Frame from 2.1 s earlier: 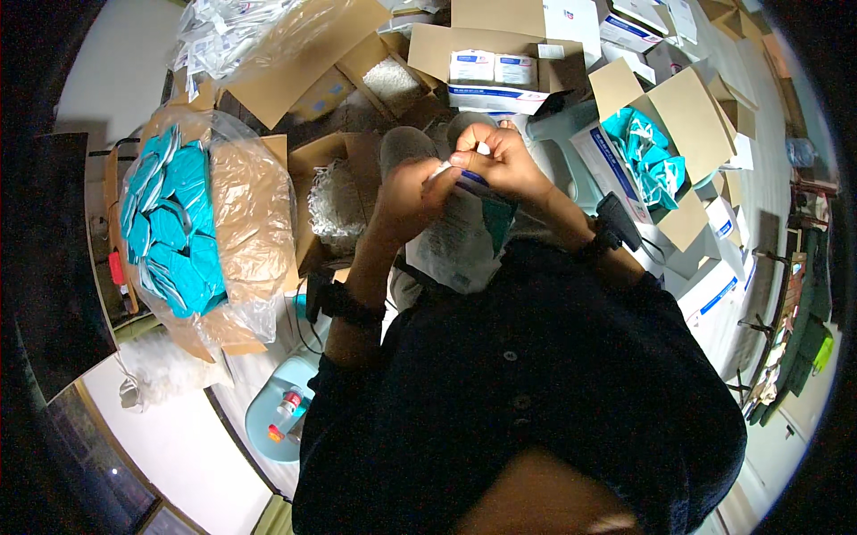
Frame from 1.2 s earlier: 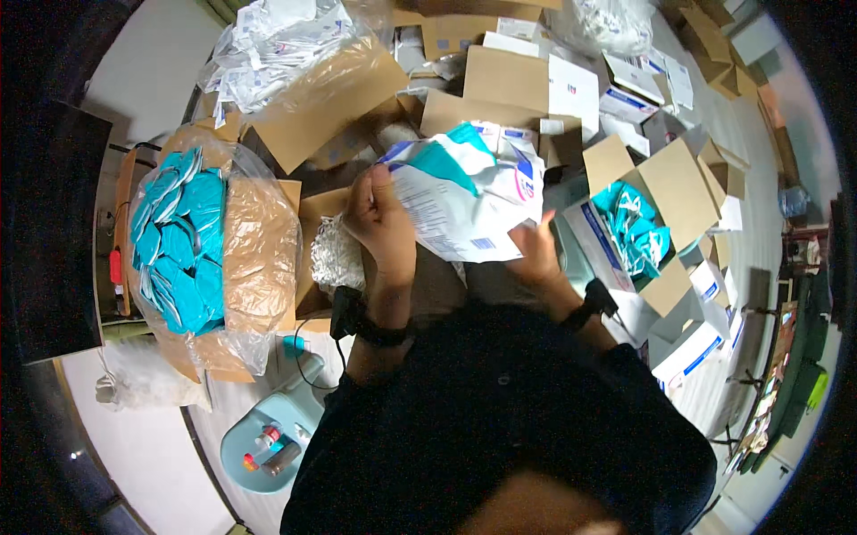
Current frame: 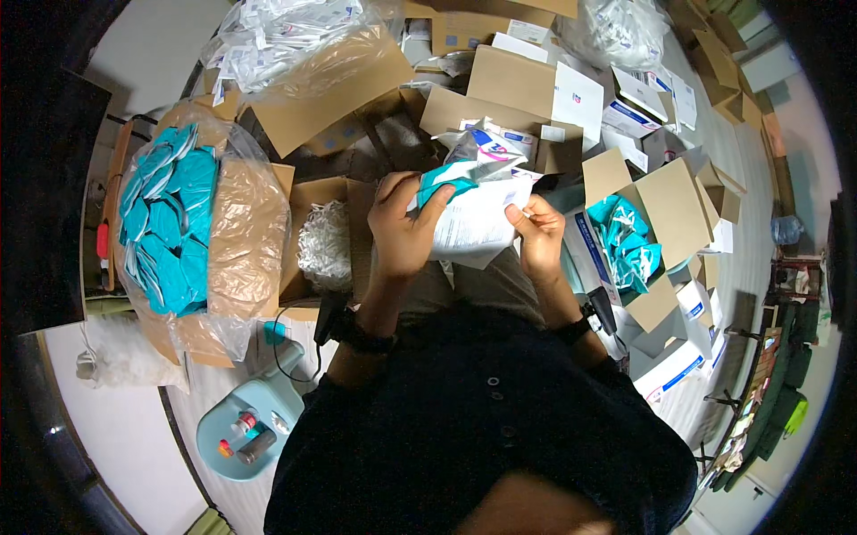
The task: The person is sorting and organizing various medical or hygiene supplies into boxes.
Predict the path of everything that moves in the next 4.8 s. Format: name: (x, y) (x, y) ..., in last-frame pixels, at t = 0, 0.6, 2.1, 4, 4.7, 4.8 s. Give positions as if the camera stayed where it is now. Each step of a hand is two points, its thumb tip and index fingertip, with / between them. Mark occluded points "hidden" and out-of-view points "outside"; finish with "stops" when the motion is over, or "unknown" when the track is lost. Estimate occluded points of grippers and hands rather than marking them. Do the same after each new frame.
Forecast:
white mask packets: (479, 203) (479, 207) (528, 189) hidden hidden hidden
bunch of teal masks: (442, 185) (432, 189) (427, 175) (411, 166) (557, 232) (591, 237)
left hand: (446, 191)/(431, 180) (426, 183)/(403, 179) (393, 177)/(382, 175) (389, 95)/(397, 116) (505, 169)/(518, 187) (501, 174)/(511, 190)
right hand: (506, 211)/(506, 201) (508, 203)/(506, 201) (562, 189)/(559, 179) (770, 277)/(781, 261) (566, 237)/(567, 238) (600, 243)/(604, 243)

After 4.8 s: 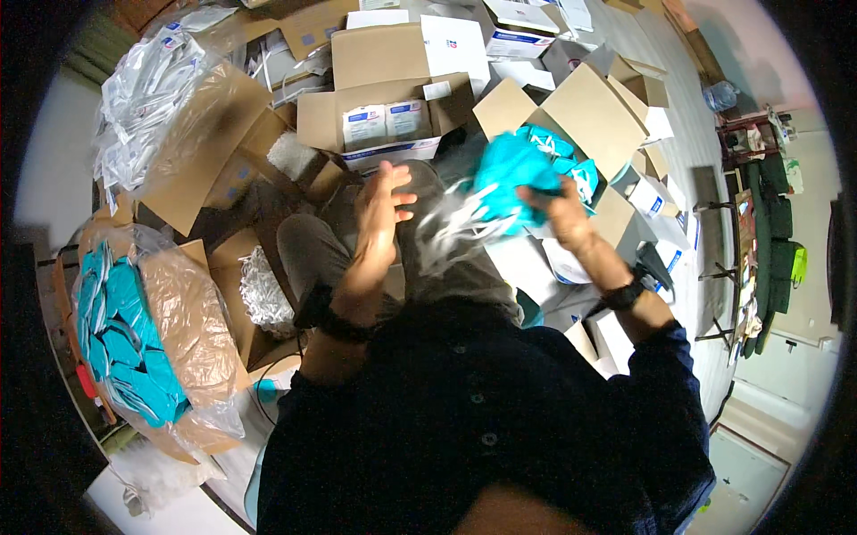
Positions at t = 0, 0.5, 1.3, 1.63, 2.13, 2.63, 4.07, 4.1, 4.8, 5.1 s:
bunch of teal masks: (509, 185) (553, 169) stops
white mask packets: (407, 118) (407, 118) (416, 126) (416, 119) (369, 100) (381, 200) (359, 280) (358, 280) (387, 292) (389, 291)
left hand: (380, 164)/(403, 173) (325, 208)/(327, 214) (285, 240)/(282, 236) (289, 230)/(285, 227) (308, 213)/(294, 202) (377, 246)/(364, 213) (418, 273)/(410, 273) (424, 282)/(417, 283) (365, 237)/(356, 240) (373, 243)/(366, 237)
right hand: (518, 191)/(523, 189) (513, 124)/(506, 114) (426, 154)/(433, 154) (409, 131)/(415, 131) (383, 116)/(388, 115) (416, 179)/(411, 209) (403, 247)/(407, 251) (400, 245)/(404, 250) (395, 242)/(408, 233) (400, 237)/(403, 219)

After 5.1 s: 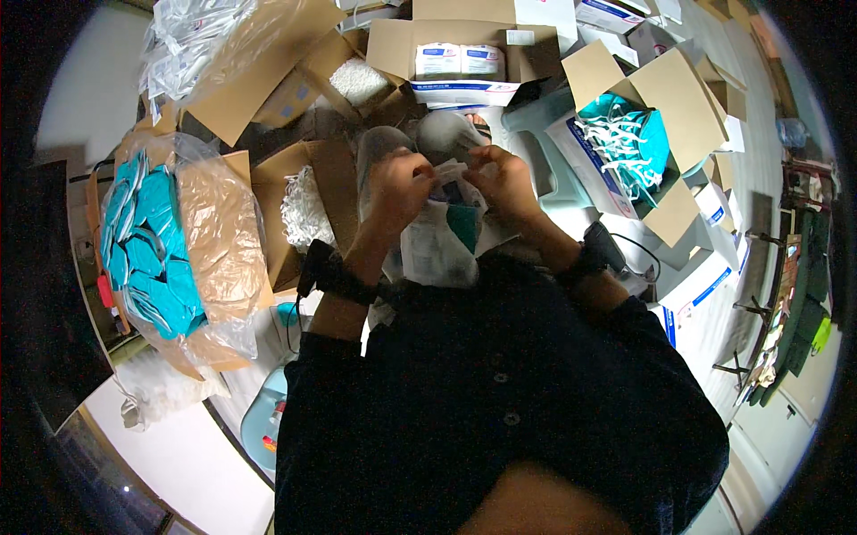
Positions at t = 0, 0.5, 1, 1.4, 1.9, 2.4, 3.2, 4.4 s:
white mask packets: (442, 230) (451, 239) (444, 221) (433, 211) (434, 225) (461, 224) (444, 231) (462, 252)
bunch of teal masks: (463, 227) (469, 254) (479, 243) (473, 249) (342, 187) (414, 258) (376, 201) (423, 267)
left hand: (435, 175)/(428, 168) (451, 190)/(442, 188) (464, 272)/(452, 270) (485, 269)/(487, 242) (361, 133)/(374, 135) (453, 223)/(446, 205) (358, 176)/(361, 168) (446, 231)/(441, 229)
right hand: (465, 175)/(471, 157) (457, 179)/(462, 180) (464, 181)/(480, 175) (465, 170)/(481, 164) (461, 181)/(473, 176) (464, 171)/(480, 163) (446, 175)/(449, 165) (459, 184)/(465, 185)

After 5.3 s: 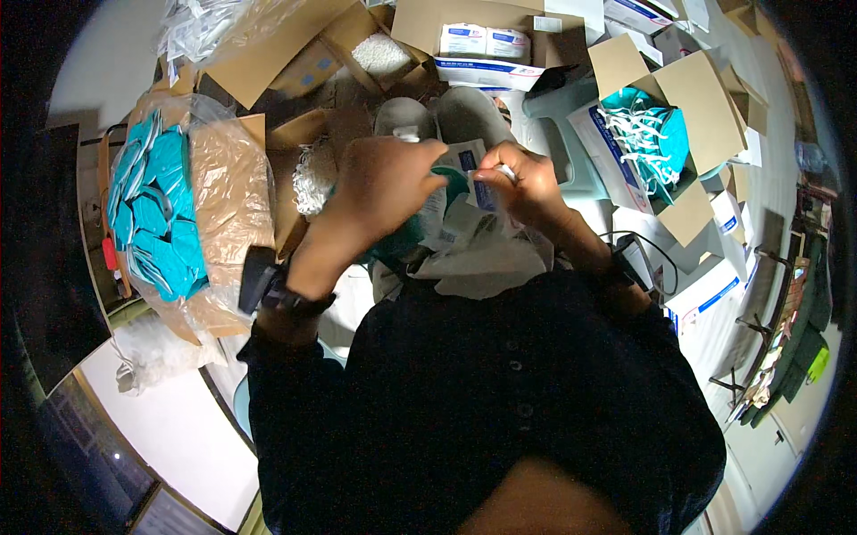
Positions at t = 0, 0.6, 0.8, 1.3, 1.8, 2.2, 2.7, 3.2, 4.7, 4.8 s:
white mask packets: (479, 234) (480, 219) (465, 210) (448, 227) (493, 204) (489, 219) (535, 207) (508, 233) (540, 216) (558, 185)
bunch of teal masks: (412, 221) (404, 199) (342, 151) (343, 143) (411, 202) (412, 219) (374, 254) (358, 220) (659, 93) (659, 91)
left hand: (445, 177)/(442, 159) (418, 159)/(417, 154) (316, 122)/(322, 114) (360, 100)/(356, 96) (448, 168)/(453, 156) (458, 165)/(453, 168) (382, 204)/(382, 202) (405, 164)/(402, 148) (651, 71)/(632, 82) (614, 45)/(611, 70)
right hand: (480, 173)/(489, 170) (481, 177)/(494, 171) (478, 211)/(488, 207) (454, 235)/(452, 225) (496, 165)/(493, 148) (479, 173)/(481, 171) (546, 143)/(548, 145) (509, 171)/(515, 171) (514, 166)/(516, 162) (537, 153)/(539, 145)

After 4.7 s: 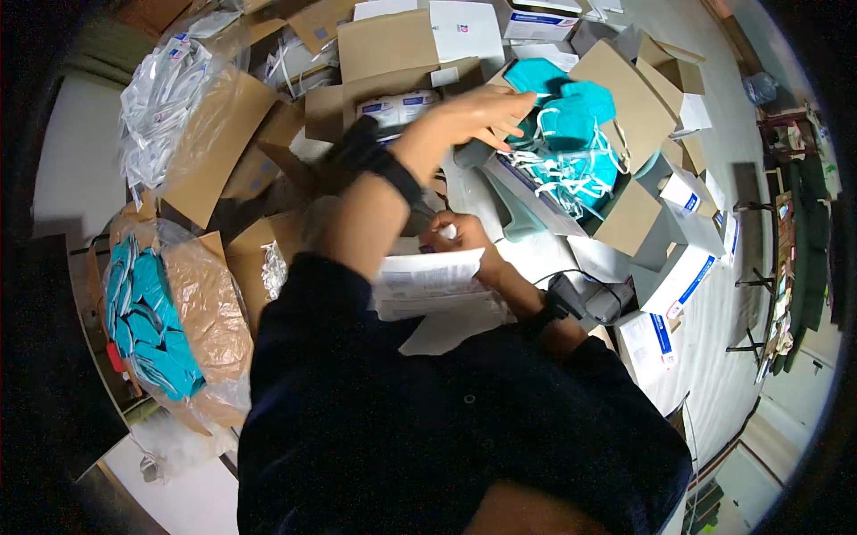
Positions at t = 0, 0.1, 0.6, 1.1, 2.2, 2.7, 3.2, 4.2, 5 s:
white mask packets: (435, 294) (436, 267) (381, 151) (298, 143) (169, 95) (174, 74) (161, 101) stops
white mask packets: (379, 114) (379, 114) (379, 114) (379, 114) (379, 114) (382, 110) (364, 124) (378, 138) (383, 129)
left hand: (529, 97)/(523, 111) (472, 92)/(490, 113) (390, 190)/(373, 157) (324, 209)/(313, 179) (188, 132)/(197, 136) (190, 123)/(191, 128) (227, 177)/(223, 170) (279, 259)/(278, 254) (280, 257)/(280, 253)
right hand: (425, 240)/(427, 235) (438, 225)/(439, 216) (408, 148)/(384, 150) (346, 138)/(343, 142) (388, 130)/(383, 100) (385, 117)/(383, 103) (381, 126)/(372, 109) (391, 142)/(383, 127) (388, 144)/(381, 133)

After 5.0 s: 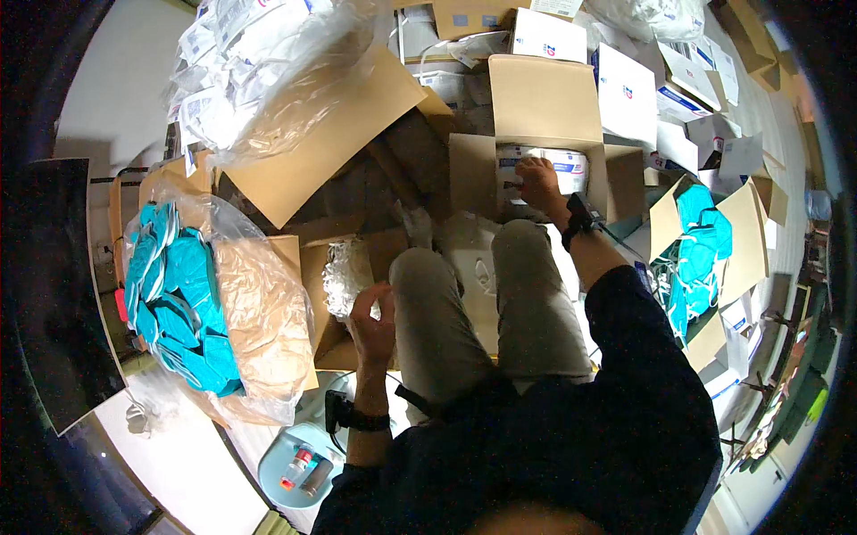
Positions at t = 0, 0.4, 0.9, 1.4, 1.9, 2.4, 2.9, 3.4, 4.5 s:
white mask packets: (520, 178) (530, 172) (516, 293) (499, 355) (493, 351) (503, 343) (496, 372) (493, 375) (503, 384)
open white and blue cardboard box: (545, 160) (541, 143) (536, 163) stops
left hand: (382, 301)/(381, 295) (401, 303)/(400, 295) (491, 342)/(478, 304) (484, 357)/(499, 334) (493, 341)/(488, 335) (498, 415)/(505, 407) (491, 358)/(489, 353) (485, 352)/(482, 347) (493, 366)/(484, 364)
right hand: (508, 185)/(504, 170) (555, 168)/(556, 156) (540, 268)/(542, 250) (521, 322)/(524, 302) (499, 329)/(508, 330) (522, 276)/(520, 276) (507, 330)/(510, 319) (506, 344)/(509, 341) (519, 315)/(517, 301)

